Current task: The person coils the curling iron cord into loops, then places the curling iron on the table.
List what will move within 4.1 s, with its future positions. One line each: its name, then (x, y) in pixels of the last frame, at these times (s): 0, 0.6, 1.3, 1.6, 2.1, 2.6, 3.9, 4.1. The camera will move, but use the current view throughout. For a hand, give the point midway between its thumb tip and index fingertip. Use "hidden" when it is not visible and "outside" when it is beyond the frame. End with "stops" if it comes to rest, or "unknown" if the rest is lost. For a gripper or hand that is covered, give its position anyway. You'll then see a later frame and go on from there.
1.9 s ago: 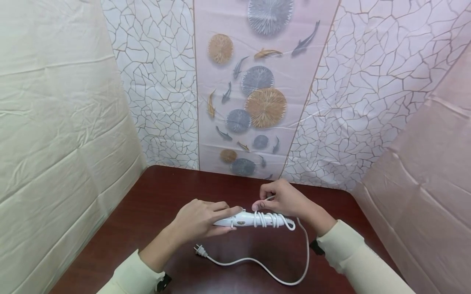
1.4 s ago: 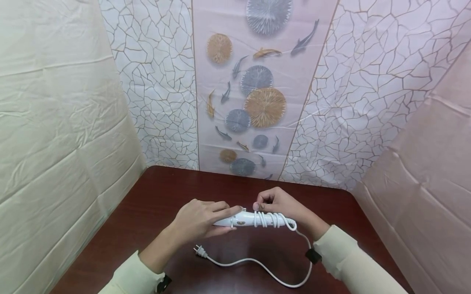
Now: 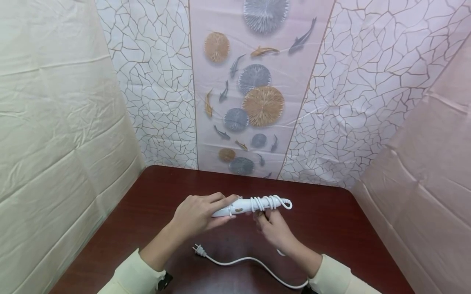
right hand: (255, 211) (253, 213) (254, 218) (255, 220) (256, 215) (260, 209) (262, 189) (262, 190)

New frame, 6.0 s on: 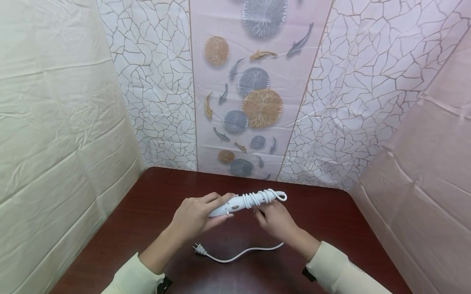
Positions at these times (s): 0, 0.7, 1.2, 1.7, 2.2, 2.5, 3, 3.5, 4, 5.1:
white curling iron with cord: (242, 202) (238, 197) (236, 197) (235, 198) (237, 200) (238, 201) (240, 203) (241, 208) (241, 213) (248, 224)
left hand: (237, 206) (233, 202) (230, 202) (230, 203) (231, 204) (232, 205) (233, 207) (234, 211) (236, 215) (241, 224)
right hand: (258, 211) (249, 212) (253, 211) (250, 207) (250, 205) (252, 205) (253, 200) (254, 200) (250, 197) (255, 207)

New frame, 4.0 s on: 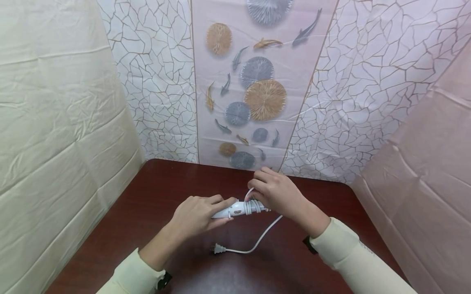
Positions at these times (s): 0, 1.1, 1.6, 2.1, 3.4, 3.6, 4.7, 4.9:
white curling iron with cord: (244, 207) (250, 219) (252, 214) (251, 205) (245, 196) (245, 197) (245, 204) (244, 205)
left hand: (238, 209) (244, 219) (244, 212) (243, 206) (239, 200) (238, 201) (239, 206) (239, 207)
right hand: (253, 191) (258, 202) (258, 205) (259, 209) (253, 209) (252, 208) (250, 211) (248, 211)

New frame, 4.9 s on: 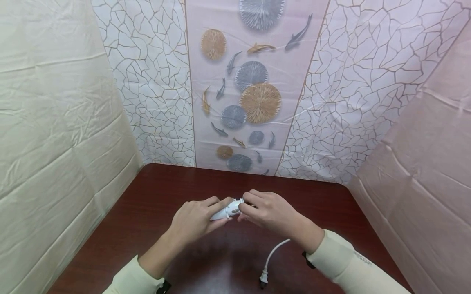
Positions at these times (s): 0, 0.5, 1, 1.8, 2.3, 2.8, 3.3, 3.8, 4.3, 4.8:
white curling iron with cord: (240, 206) (238, 208) (240, 211) (245, 218) (247, 220) (248, 221) (249, 221) (248, 216) (246, 207) (245, 205)
left hand: (235, 209) (235, 210) (234, 213) (239, 218) (239, 219) (240, 219) (240, 220) (238, 215) (238, 209) (236, 208)
right hand: (244, 212) (241, 210) (243, 204) (254, 203) (251, 207) (250, 208) (249, 208) (245, 214) (244, 220) (243, 220)

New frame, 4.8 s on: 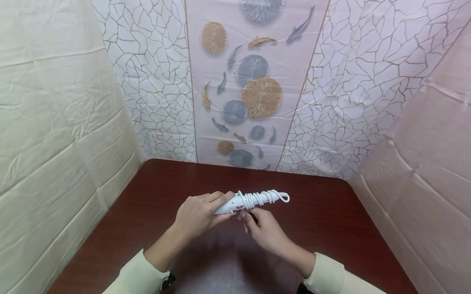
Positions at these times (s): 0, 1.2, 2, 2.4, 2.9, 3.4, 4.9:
white curling iron with cord: (246, 201) (244, 205) (246, 216) (249, 220) (250, 218) (250, 209) (240, 199)
left hand: (237, 204) (237, 207) (242, 216) (241, 219) (240, 216) (241, 208) (233, 203)
right hand: (244, 215) (249, 215) (253, 217) (249, 213) (244, 199) (245, 191) (245, 218)

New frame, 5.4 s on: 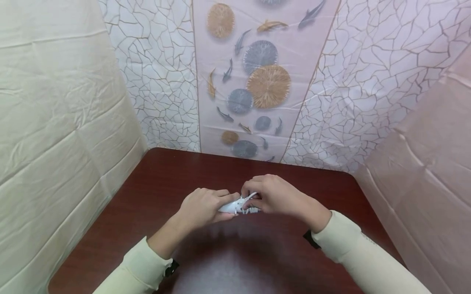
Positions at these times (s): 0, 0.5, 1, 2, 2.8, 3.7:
white curling iron with cord: (248, 205) (256, 208) (261, 206) (267, 208) (260, 218) (258, 223)
left hand: (241, 205) (246, 206) (250, 203) (260, 207) (253, 219) (254, 218)
right hand: (249, 203) (254, 194) (259, 190) (268, 201) (267, 221) (279, 238)

